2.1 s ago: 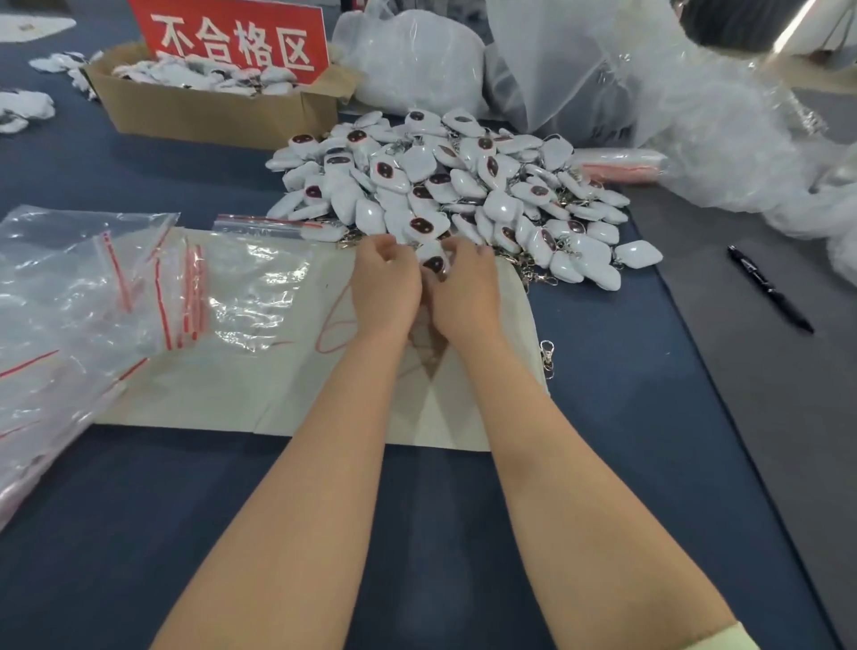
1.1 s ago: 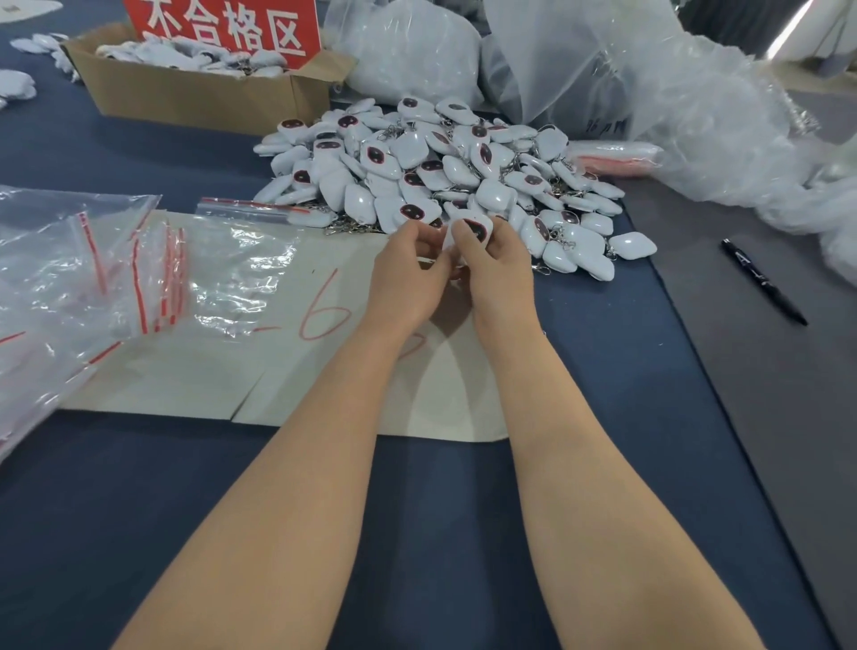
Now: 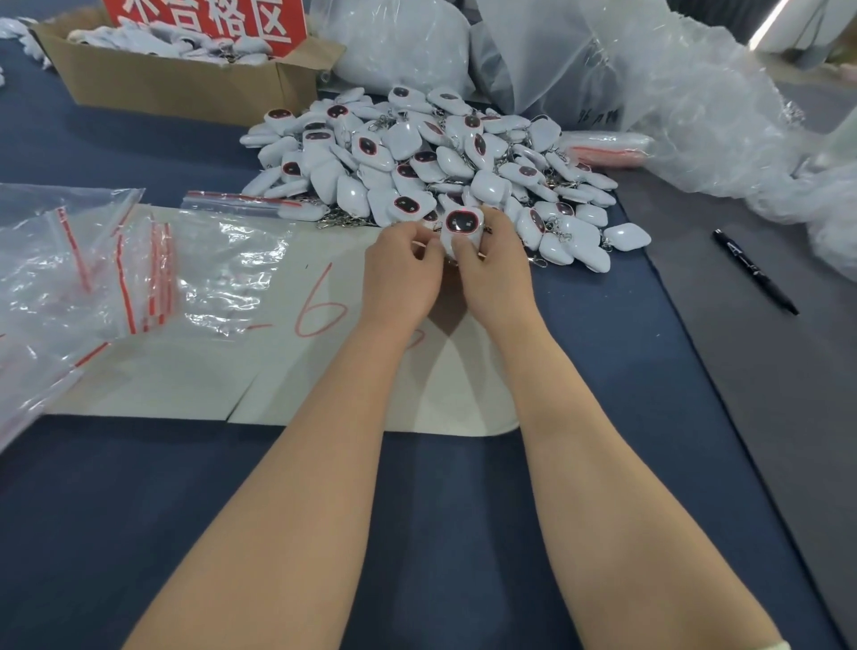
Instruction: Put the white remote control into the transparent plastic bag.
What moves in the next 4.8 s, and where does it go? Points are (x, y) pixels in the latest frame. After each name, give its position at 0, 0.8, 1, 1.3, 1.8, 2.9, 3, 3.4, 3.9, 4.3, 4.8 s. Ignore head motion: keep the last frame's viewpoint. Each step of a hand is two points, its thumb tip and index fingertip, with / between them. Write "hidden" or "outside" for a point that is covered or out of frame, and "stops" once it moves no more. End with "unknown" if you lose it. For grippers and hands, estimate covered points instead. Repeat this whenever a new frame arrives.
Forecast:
clear zip bag with red seal: (232, 261) (293, 294) (342, 277) (332, 282) (335, 273) (336, 262) (339, 262) (375, 218) (357, 247) (336, 265) (335, 264)
white keychain remote control: (462, 228) (475, 230) (473, 228) (465, 239) (462, 237) hidden hidden hidden (493, 222) (469, 228) (459, 227)
left hand: (431, 238)/(440, 244) (411, 256)/(391, 234) (426, 272)/(441, 262) (440, 243)/(422, 243) (413, 244)/(415, 246) (424, 234)/(422, 243) (429, 239)/(427, 246) (400, 228)/(402, 230) (410, 265)/(414, 247) (405, 255)/(391, 230) (404, 253)/(396, 235)
right hand: (459, 239)/(460, 216) (470, 240)/(472, 221) (467, 233)/(471, 216) (456, 244)/(457, 249) (461, 244)/(452, 202) (425, 223)/(421, 238) (428, 226)/(420, 238) (451, 230)/(436, 236) (482, 227)/(509, 193) (455, 216)/(456, 215) (461, 223)/(445, 219)

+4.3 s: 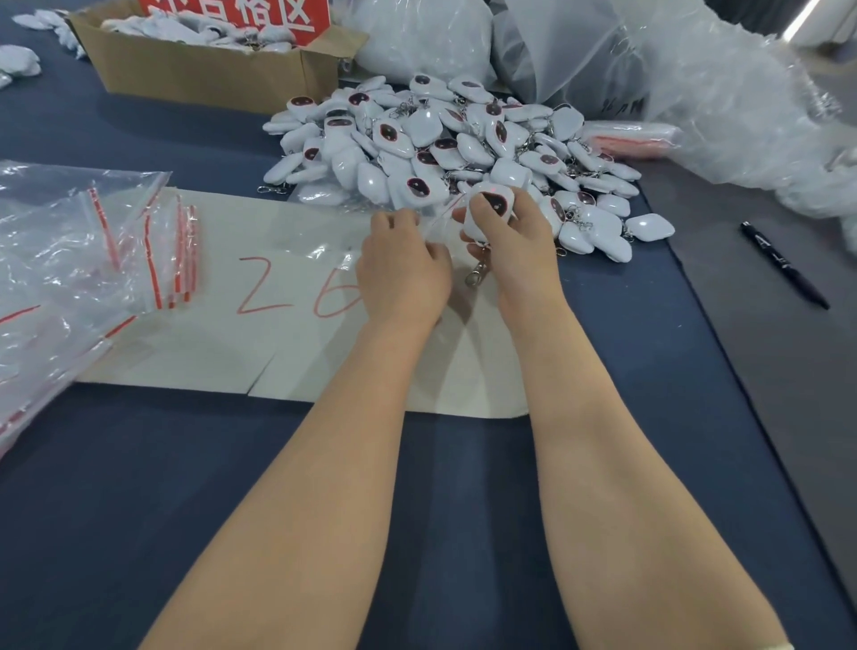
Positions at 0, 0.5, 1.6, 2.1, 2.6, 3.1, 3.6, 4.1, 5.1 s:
clear zip bag with red seal: (355, 248) (354, 246) (339, 263) (340, 252) (319, 236) (350, 259) (351, 258) (355, 254) (356, 251)
white keychain remote control: (489, 210) (478, 211) (444, 220) (387, 239) (314, 263) (317, 269) (319, 268) (323, 265) (325, 263)
white keychain remote control: (549, 216) (549, 216) (549, 216) (549, 216) (549, 216) (549, 216) (477, 206) (509, 188) (473, 215)
left hand: (423, 240)/(410, 215) (423, 237)/(414, 220) (420, 208)/(412, 220) (441, 188)/(425, 200) (397, 146)/(389, 146) (441, 237)/(429, 230) (442, 230)/(429, 230) (439, 235)/(432, 234) (442, 232)/(435, 233)
right hand: (474, 200)/(476, 198) (480, 207)/(465, 204) (438, 222)/(460, 209) (436, 224)/(419, 241) (426, 192)/(395, 193) (500, 231)/(533, 219) (462, 208)/(470, 204) (504, 182)/(496, 186) (472, 200)/(465, 202)

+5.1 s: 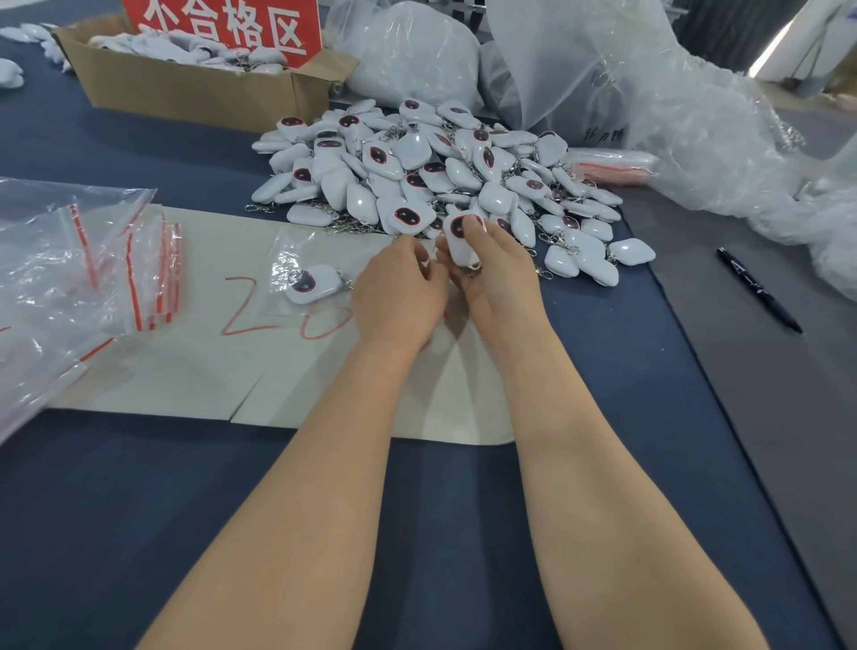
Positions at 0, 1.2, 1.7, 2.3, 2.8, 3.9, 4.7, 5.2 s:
clear zip bag with red seal: (344, 272) (342, 271) (341, 273) (346, 263) (349, 259) (350, 262) (354, 263) (365, 262)
white keychain remote control: (462, 239) (450, 226) hidden hidden (362, 262) (359, 264) (362, 264) (368, 264)
white keychain remote control: hidden hidden hidden hidden hidden hidden (470, 259) (539, 235)
left hand: (432, 255)/(424, 255) (417, 240)/(406, 226) (426, 224)/(418, 215) (432, 241)/(420, 230) (431, 253)/(420, 249) (431, 253)/(420, 248) (435, 234)/(437, 238) (447, 242)/(447, 220)
right hand: (461, 224)/(454, 226) (441, 225)/(473, 222) (435, 240)/(436, 246) (469, 252)/(445, 237) (460, 258)/(473, 246) (457, 254)/(480, 239) (456, 255)/(482, 248) (523, 230)/(528, 231)

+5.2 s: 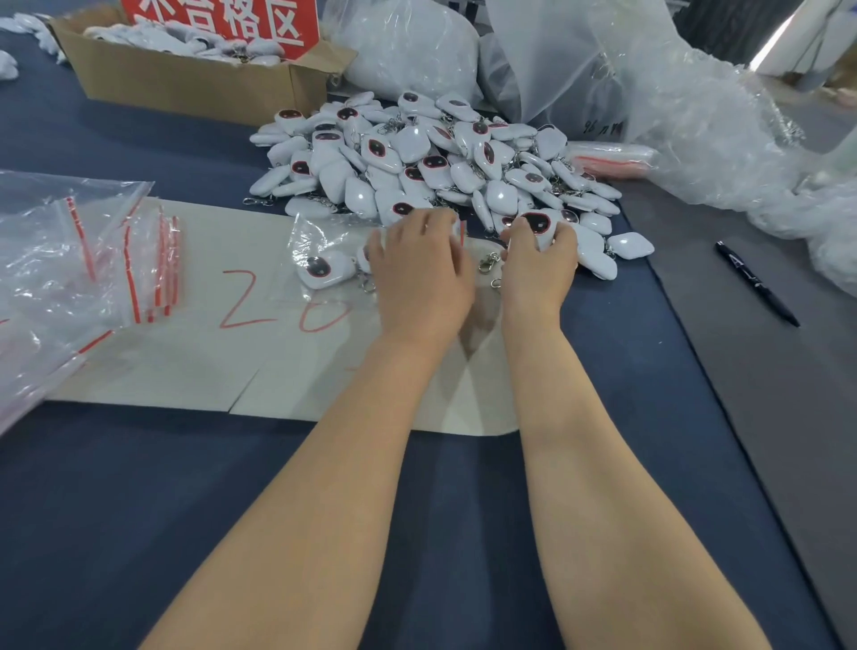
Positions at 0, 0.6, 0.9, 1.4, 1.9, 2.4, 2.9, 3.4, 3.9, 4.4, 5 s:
white keychain remote control: (327, 269) (327, 268) (324, 266) (324, 267) (324, 267) (329, 276) (312, 281) (323, 276) (323, 276) (322, 275) (322, 269)
white keychain remote control: (367, 257) (375, 252) (373, 252) (372, 251) (373, 251) (365, 255) (356, 259) (359, 246) (357, 244) stops
white keychain remote control: (538, 228) (529, 216) (494, 225) (483, 229) (494, 211) (455, 218) (448, 220) (445, 221) (374, 259) stops
white keychain remote control: (561, 255) (561, 255) (561, 255) (561, 255) (561, 255) (561, 255) (561, 255) (561, 255) hidden hidden (498, 237)
left hand: (446, 235)/(446, 213) (464, 253)/(447, 240) (459, 268)/(439, 242) (458, 260)/(437, 243) (451, 264)/(433, 237) (429, 237)/(415, 219) (447, 217)/(440, 205) (438, 220)/(427, 208) (466, 252)/(439, 243) (460, 252)/(438, 224) (469, 274)/(461, 243)
right hand: (522, 223)/(527, 224) (511, 215)/(520, 209) (476, 222)/(475, 229) (491, 217)/(471, 222) (484, 217)/(480, 207) (449, 217)/(480, 213) (440, 244)/(423, 259) (461, 239)/(450, 215) (514, 259)/(526, 232) (529, 256)/(535, 236) (504, 213)/(487, 227)

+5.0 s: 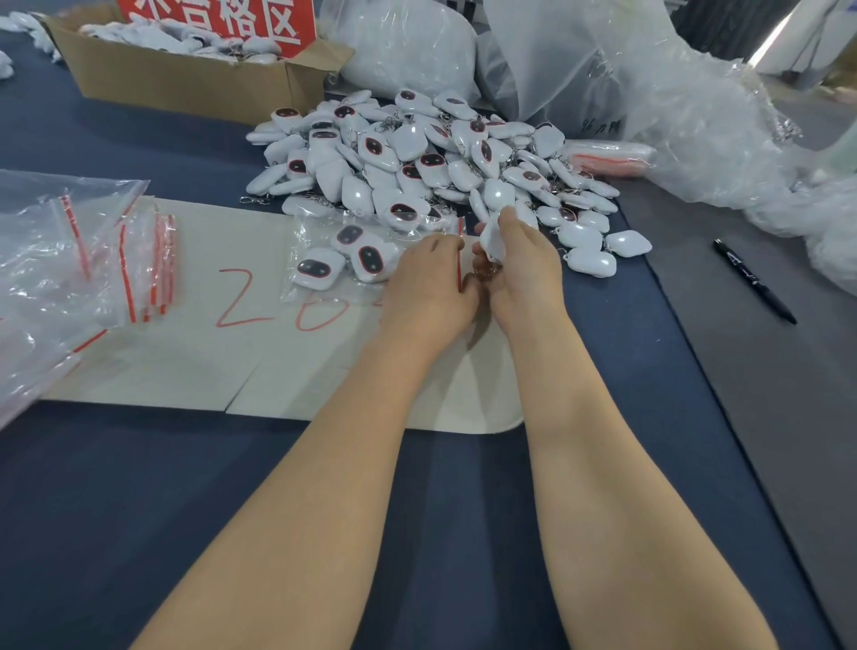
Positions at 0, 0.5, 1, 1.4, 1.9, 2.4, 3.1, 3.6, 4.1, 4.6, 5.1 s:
clear zip bag with red seal: (368, 255) (369, 255) (367, 255) (363, 254) (352, 255) (344, 257) (347, 253) (356, 259) stops
white keychain remote control: (319, 268) (318, 269) (317, 268) (311, 269) (303, 267) stops
white keychain remote control: (374, 259) (373, 259) (371, 259) (364, 260) (355, 263) (349, 266) (344, 272) stops
white keychain remote control: (495, 236) (492, 228) (482, 228) (480, 229) (486, 180) (444, 224) hidden hidden hidden hidden hidden
white keychain remote control: (591, 263) (591, 263) (591, 263) (591, 263) (591, 263) (591, 263) (591, 263) (559, 246) (529, 229) (499, 213) (487, 227)
left hand: (466, 273)/(458, 242) (468, 272)/(459, 250) (463, 268)/(452, 247) (450, 251)/(445, 241) (435, 257)/(426, 232) (427, 227)/(415, 213) (439, 210)/(428, 191) (452, 259)/(433, 240) stops
right hand: (501, 212)/(484, 225) (478, 215)/(484, 205) (469, 221)/(466, 214) (473, 226)/(465, 212) (469, 192)/(479, 173) (436, 231)/(460, 232) (432, 233)/(418, 244) (539, 272)/(560, 235) (557, 255)/(566, 230) (502, 204)/(501, 205) (473, 214)/(471, 214)

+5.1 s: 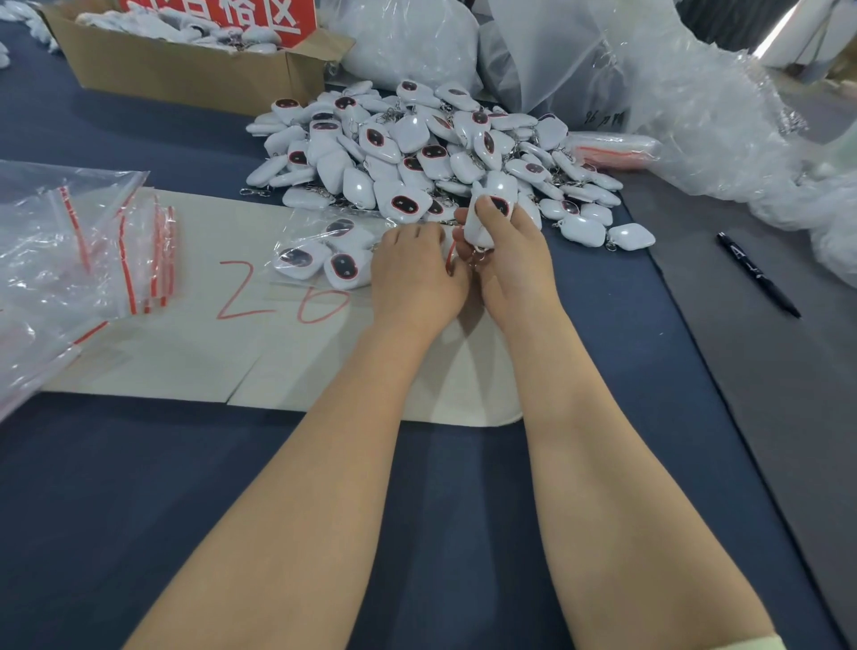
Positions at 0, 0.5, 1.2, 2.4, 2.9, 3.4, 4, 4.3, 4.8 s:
clear zip bag with red seal: (356, 251) (357, 252) (357, 251) (334, 253) (339, 253) (312, 260) (307, 261) (303, 259) (326, 253)
white keychain remote control: (301, 259) (302, 258) (302, 259) (303, 264) (289, 264) (260, 269) (255, 270) (249, 273) (264, 261)
white keychain remote control: (348, 233) (347, 234) (347, 233) (338, 235) (338, 237) (307, 238) (302, 241) (296, 241) (321, 238)
white keychain remote control: (348, 267) (348, 268) (347, 267) (339, 274) (330, 274) (305, 276) (301, 275) (295, 277) (310, 272)
white keychain remote control: (490, 217) (477, 218) (478, 217) (432, 210) hidden hidden hidden hidden hidden
white keychain remote control: (407, 204) (407, 204) (407, 204) (407, 204) (407, 204) (407, 204) (401, 204) (408, 218) (444, 235)
left hand: (452, 250)/(435, 236) (451, 254)/(437, 236) (450, 249)/(437, 235) (413, 205)/(413, 207) (431, 226)/(417, 207) (396, 239)/(383, 218) (391, 236)/(385, 226) (385, 241)/(377, 234) (416, 237)/(406, 228)
right hand: (476, 206)/(474, 206) (458, 212)/(457, 213) (486, 206)/(467, 204) (432, 221)/(447, 231) (484, 220)/(462, 207) (401, 189)/(389, 207) (413, 191)/(411, 186) (414, 215)/(410, 191) (435, 237)/(446, 218)

